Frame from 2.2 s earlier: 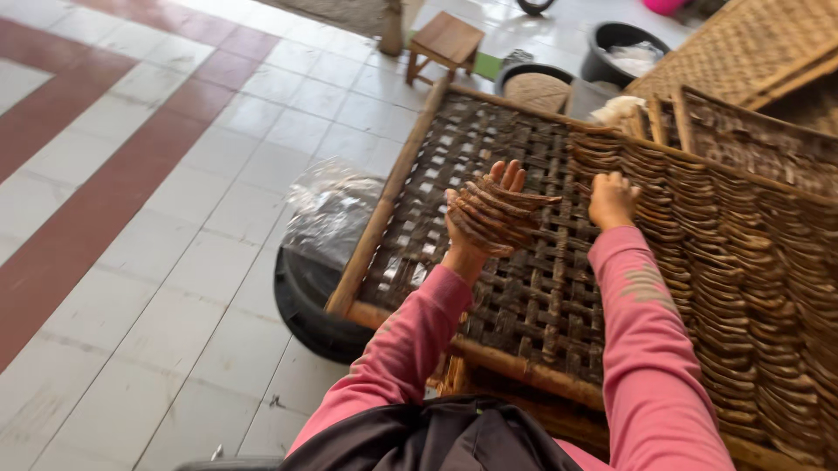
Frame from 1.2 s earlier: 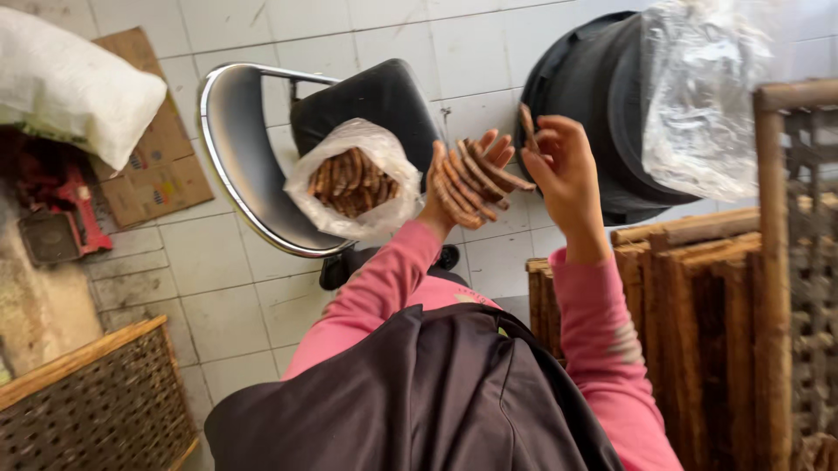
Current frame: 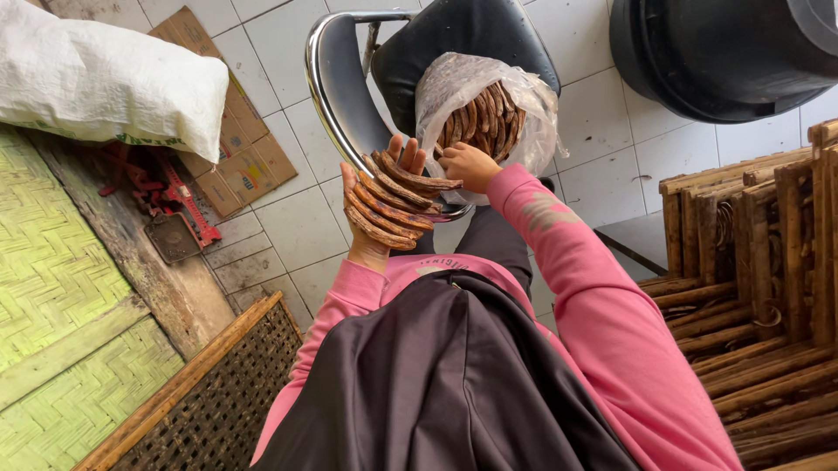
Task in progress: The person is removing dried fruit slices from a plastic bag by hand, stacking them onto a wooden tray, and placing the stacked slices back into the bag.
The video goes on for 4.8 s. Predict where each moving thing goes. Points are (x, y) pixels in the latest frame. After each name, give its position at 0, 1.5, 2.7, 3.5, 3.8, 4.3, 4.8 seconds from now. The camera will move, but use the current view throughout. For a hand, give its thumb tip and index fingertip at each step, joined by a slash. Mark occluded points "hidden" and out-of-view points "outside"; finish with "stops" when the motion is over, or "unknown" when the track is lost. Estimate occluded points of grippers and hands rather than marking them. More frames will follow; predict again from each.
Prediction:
bunch of dried fruit slices: (394, 200) (393, 196) (398, 198) (423, 170) (384, 162) (399, 172) (408, 174)
left hand: (341, 162)/(398, 137) (341, 160)/(392, 132) (345, 164)/(397, 138) (375, 129)/(440, 112) (334, 131)/(384, 97) (345, 139)/(399, 107) (357, 139)/(411, 110)
right hand: (454, 177)/(457, 175) (442, 157)/(442, 142) (450, 161)/(453, 158) (464, 161)/(459, 138) (476, 148)/(477, 138) (459, 155)/(458, 140) (457, 150)/(453, 145)

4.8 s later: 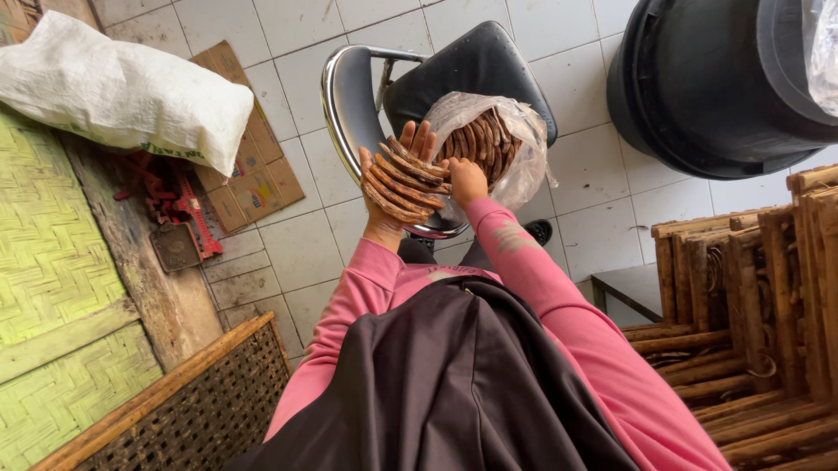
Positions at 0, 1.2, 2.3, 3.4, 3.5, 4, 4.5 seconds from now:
bunch of dried fruit slices: (403, 182) (392, 182) (415, 200) (399, 206) (407, 203) (434, 193) (393, 175)
dried fruit slice: hidden hidden hidden hidden hidden (432, 164) (475, 155)
left hand: (359, 146)/(410, 122) (354, 142)/(403, 120) (390, 147)/(456, 156) (372, 153)/(435, 155) (374, 152)/(436, 150) (408, 140)/(467, 144) (359, 128)/(420, 109)
right hand: (455, 174)/(451, 169) (475, 151)/(481, 136) (460, 154)/(462, 139) (475, 183)/(475, 174) (472, 186)/(472, 177) (442, 165)/(441, 147) (491, 149)/(491, 142)

